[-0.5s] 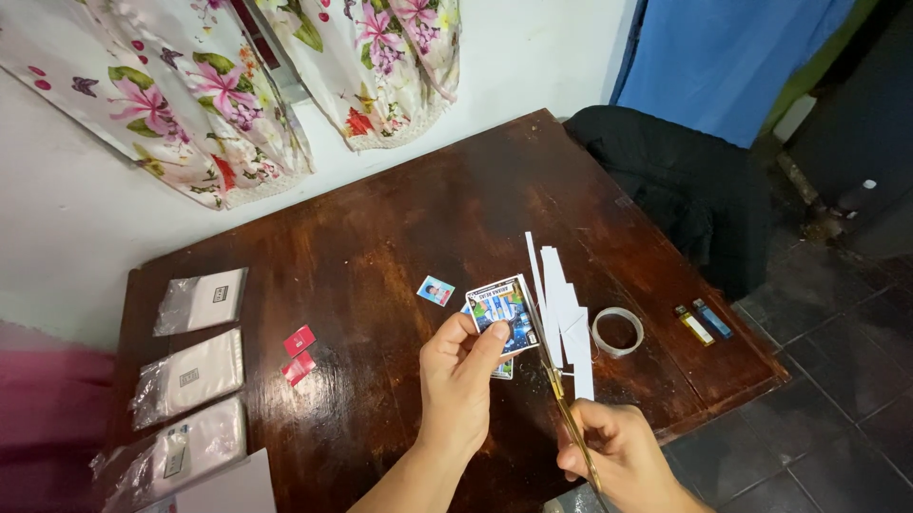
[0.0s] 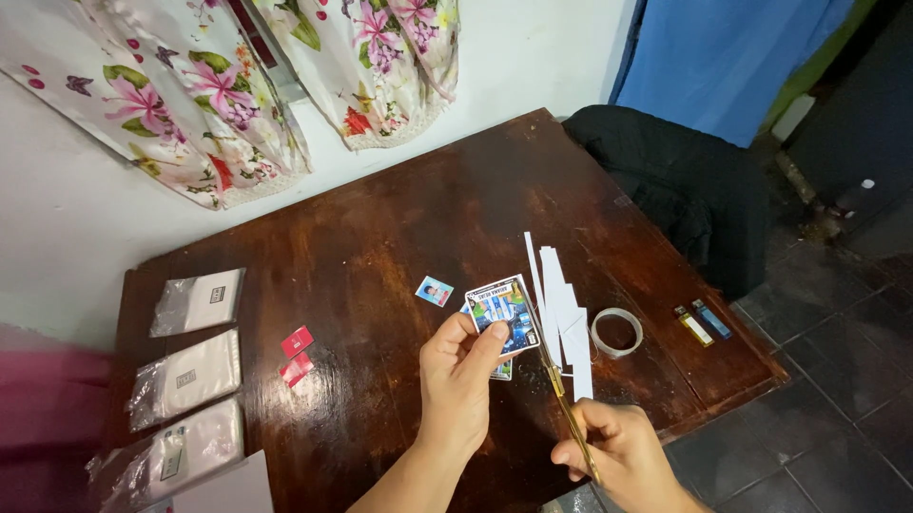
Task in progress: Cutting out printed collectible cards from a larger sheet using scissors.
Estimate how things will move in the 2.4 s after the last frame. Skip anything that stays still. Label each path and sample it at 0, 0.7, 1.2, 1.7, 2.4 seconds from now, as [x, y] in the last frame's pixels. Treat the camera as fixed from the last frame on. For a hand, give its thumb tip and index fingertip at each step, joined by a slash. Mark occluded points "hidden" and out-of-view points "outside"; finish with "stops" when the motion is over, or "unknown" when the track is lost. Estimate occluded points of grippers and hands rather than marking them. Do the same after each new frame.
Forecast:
printed collectible card: [502, 316] [544, 307] [550, 336] [538, 350] [540, 354]
gold-handled scissors: [555, 378] [594, 358] [596, 359] [586, 371] [589, 375]
left hand: [499, 326]/[503, 327] [540, 317]/[544, 321] [546, 341]/[548, 343] [533, 356]/[530, 361] [535, 362]/[532, 366]
right hand: [551, 447]/[573, 449] [580, 413]/[594, 422] [606, 414]/[597, 410] [594, 432]/[591, 422] [597, 442]/[595, 429]

